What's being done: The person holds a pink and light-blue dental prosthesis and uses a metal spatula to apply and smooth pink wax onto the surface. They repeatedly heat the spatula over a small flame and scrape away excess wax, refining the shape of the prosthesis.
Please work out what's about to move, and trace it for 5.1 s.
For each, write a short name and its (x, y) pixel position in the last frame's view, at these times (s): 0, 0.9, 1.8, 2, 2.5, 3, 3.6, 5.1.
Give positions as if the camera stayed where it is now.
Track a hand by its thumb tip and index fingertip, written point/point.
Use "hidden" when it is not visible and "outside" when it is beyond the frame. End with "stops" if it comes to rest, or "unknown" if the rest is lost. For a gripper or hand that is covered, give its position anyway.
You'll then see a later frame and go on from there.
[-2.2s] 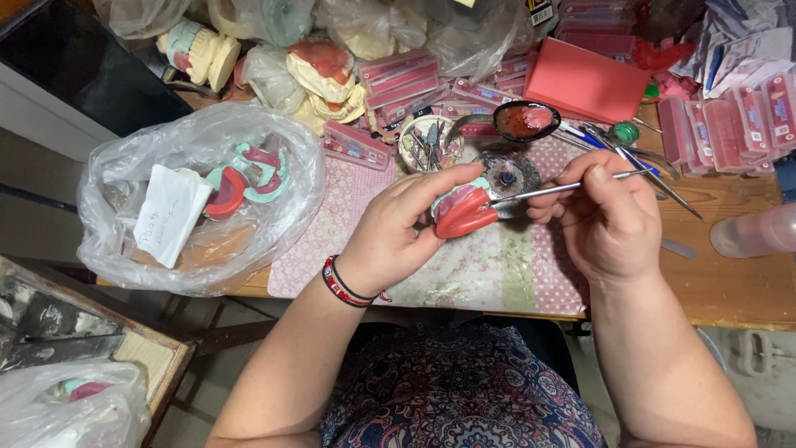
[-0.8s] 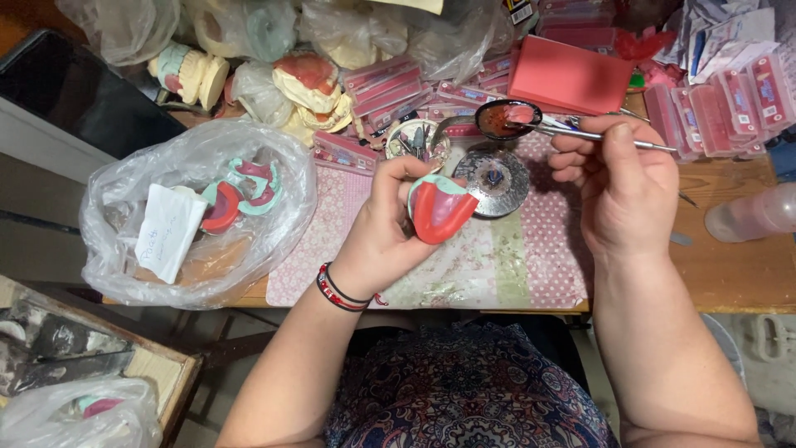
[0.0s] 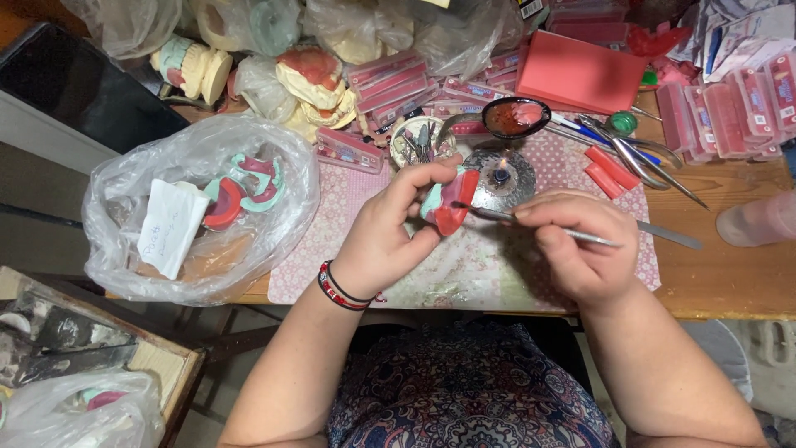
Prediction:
pink and light-blue dental prosthesis: (449, 202) (430, 202) (435, 209) (430, 199) (436, 201) (439, 204) (432, 192) (435, 193)
long metal wax spatula: (537, 224) (599, 145) (525, 225) (614, 150) (585, 169) (526, 214) (591, 140) (555, 201)
left hand: (451, 222)/(451, 178) (449, 228)/(440, 166) (439, 224)/(438, 167) (430, 226)/(425, 163) (439, 223)/(431, 165) (439, 218)/(436, 172) (440, 209)/(423, 161) (439, 214)/(420, 163)
right hand: (542, 227)/(525, 219) (607, 133)/(586, 132) (524, 230)/(508, 222) (629, 135)/(604, 139) (596, 160)/(568, 159) (517, 216)/(507, 208) (604, 126)/(584, 128) (544, 198)/(526, 193)

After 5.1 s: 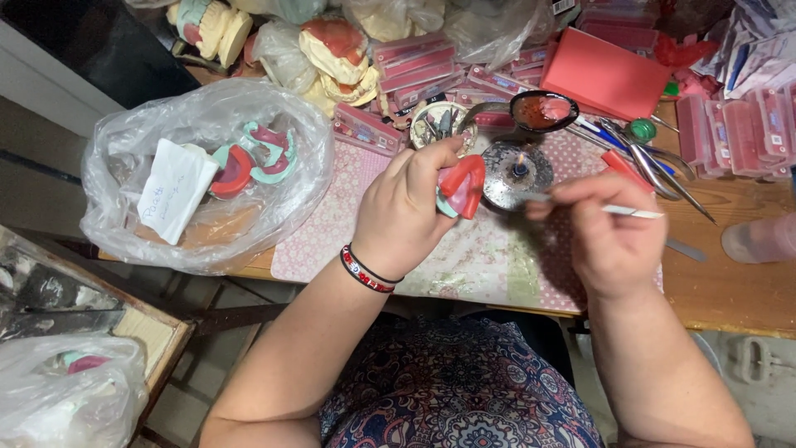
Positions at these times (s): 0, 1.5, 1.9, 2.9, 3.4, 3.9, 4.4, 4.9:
pink and light-blue dental prosthesis: (461, 187) (456, 182) (435, 168) (472, 220) (458, 215) (467, 222) stops
long metal wax spatula: (590, 205) (648, 172) (714, 173) (610, 196) stops
flat-handled metal scalpel: (678, 246) (678, 246) (681, 239) (685, 228) (554, 241) (524, 232) (522, 234) (513, 237)
left hand: (461, 208)/(451, 154) (461, 204)/(448, 147) (466, 208)/(424, 133) (496, 262)/(477, 185) (481, 249)/(463, 173) (488, 265)/(474, 184) (485, 270)/(471, 189) (483, 268)/(469, 192)
right hand: (578, 202)/(557, 194) (652, 165)/(638, 159) (690, 192)/(676, 156) (675, 246)/(664, 231) (539, 244)/(516, 238) (490, 257)/(540, 238) (488, 251)/(536, 239) (484, 250)/(532, 250)

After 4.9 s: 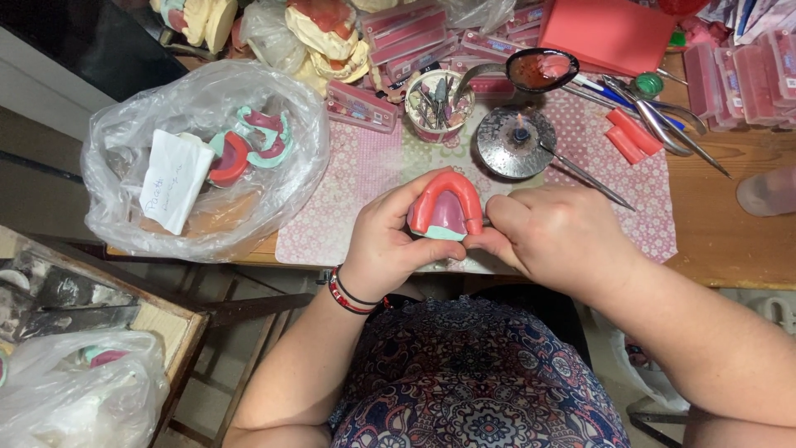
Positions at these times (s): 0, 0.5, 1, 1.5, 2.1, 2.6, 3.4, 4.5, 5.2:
pink and light-blue dental prosthesis: (445, 208) (443, 204) (436, 194) (436, 197) (431, 205) (463, 209) (424, 205) (428, 217) (432, 220)
flat-handled metal scalpel: (483, 220) (481, 224) hidden hidden (580, 77) (517, 188) (499, 218) stops
small pink wax offcut: (474, 228) (471, 225) (521, 188) (566, 59) (556, 63) (556, 63) hidden hidden hidden
left hand: (466, 253)/(448, 177) (466, 253)/(439, 169) (459, 238)/(433, 165) (461, 237)/(439, 169) (468, 237)/(420, 174) (476, 261)/(444, 181) (452, 217)/(411, 163) (445, 228)/(414, 178) (442, 231)/(419, 182)
right hand: (467, 235)/(516, 232) (470, 233)/(504, 235) (510, 198)/(531, 202) (579, 60)/(619, 63) (560, 114)/(615, 132) (485, 196)/(487, 202) (500, 222)/(497, 206) (493, 221)/(495, 228) (491, 220)/(495, 228)

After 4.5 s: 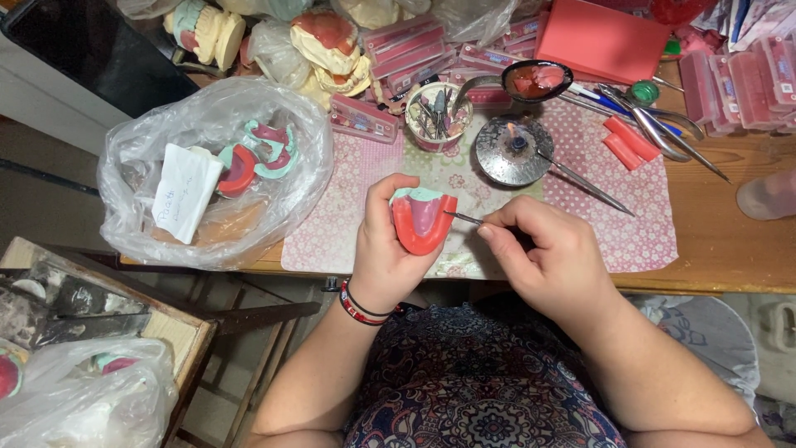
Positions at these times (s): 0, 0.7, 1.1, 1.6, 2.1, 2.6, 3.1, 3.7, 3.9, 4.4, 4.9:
pink and light-blue dental prosthesis: (423, 220) (427, 223) (429, 223) (430, 222) (338, 196) (359, 197) (380, 197) (413, 200) (410, 206) (431, 237) (435, 246)
flat-handled metal scalpel: (490, 225) (492, 222) (493, 220) (485, 216) (453, 189) (495, 159) (567, 41) (573, 82) (535, 174) (483, 238) (478, 237)
small pink wax offcut: (450, 203) (451, 203) (452, 202) (460, 210) (428, 193) (482, 174) (539, 65) (531, 74) (531, 74) (531, 74) hidden
left hand: (440, 230)/(409, 182) (437, 233)/(414, 186) (440, 234)/(416, 185) (443, 236)/(416, 183) (380, 196)/(332, 158) (405, 203)/(350, 157) (418, 210)/(374, 164) (435, 223)/(406, 167) (443, 235)/(408, 169) (435, 269)/(437, 203) (424, 275)/(444, 214)
right hand: (485, 223)/(487, 230) (484, 222)/(488, 230) (484, 222)/(489, 227) (492, 211)/(490, 223) (455, 201)/(447, 165) (494, 173)/(486, 150) (549, 63)/(551, 57) (577, 104)/(588, 73) (539, 183)/(539, 161) (471, 240)/(451, 205) (456, 261)/(450, 243)

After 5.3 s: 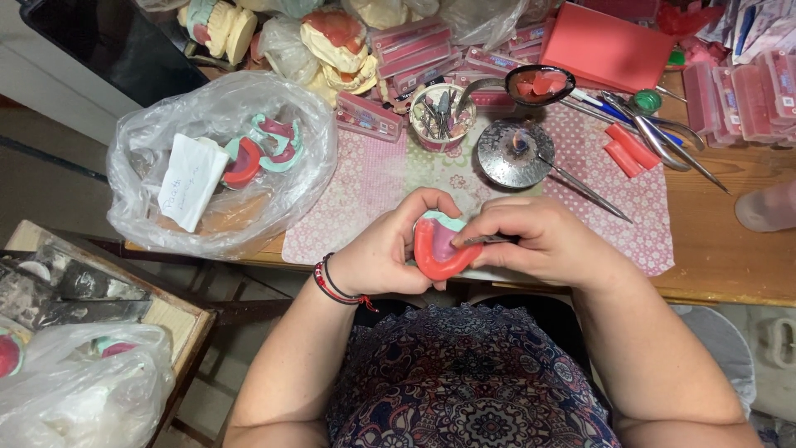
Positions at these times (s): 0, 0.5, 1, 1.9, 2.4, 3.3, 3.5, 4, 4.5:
pink and light-blue dental prosthesis: (445, 245) (439, 215) (449, 221) (449, 214) (437, 197) (452, 180) (454, 181) (451, 184) (458, 196)
long metal wax spatula: (581, 188) (581, 188) (581, 188) (581, 188) (601, 187) (638, 145) (628, 142) (604, 168) (563, 199)
flat-handled metal scalpel: (490, 239) (507, 211) (513, 217) (607, 176) hidden hidden hidden hidden (662, 227)
left hand: (433, 280)/(458, 219) (451, 253)/(449, 160) (442, 249)/(454, 182) (450, 243)/(447, 185) (451, 233)/(431, 154) (466, 204)/(444, 140) (462, 206)/(444, 141) (455, 205)/(446, 143) (449, 212)/(463, 159)
right hand: (465, 258)/(458, 245) (498, 226)/(495, 193) (471, 221)/(483, 193) (617, 188)/(614, 182) (543, 231)/(558, 177) (648, 137)/(630, 136) (638, 138)/(626, 134) (627, 165)/(609, 164) (578, 205)/(562, 195)

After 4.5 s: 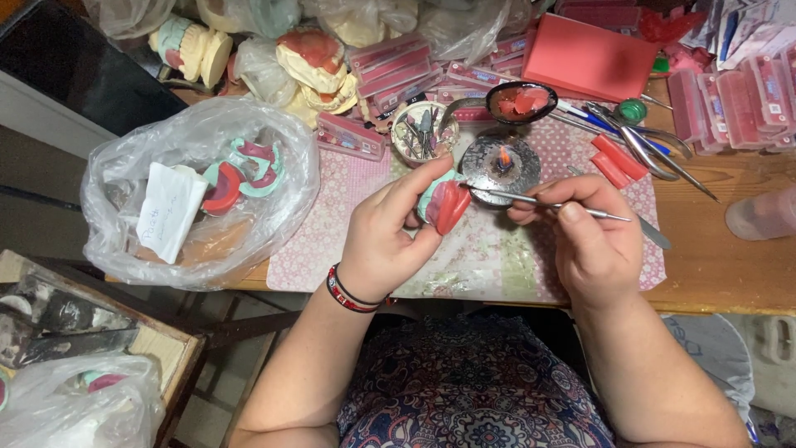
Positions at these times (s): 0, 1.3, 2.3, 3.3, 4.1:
pink and light-blue dental prosthesis: (444, 203) (439, 198) (427, 188) (430, 207) (437, 207)
long metal wax spatula: (547, 203) (613, 157) (572, 202) stops
flat-handled metal scalpel: (647, 228) (647, 228) (597, 178) (524, 214) (481, 206)
left hand: (435, 218)/(446, 165) (446, 218)/(432, 161) (446, 222)/(436, 151) (446, 235)/(452, 165) (439, 223)/(451, 168)
right hand: (563, 208)/(548, 198) (619, 157)/(609, 148) (600, 200)/(592, 195) (542, 227)/(528, 210) (495, 209)/(486, 209)

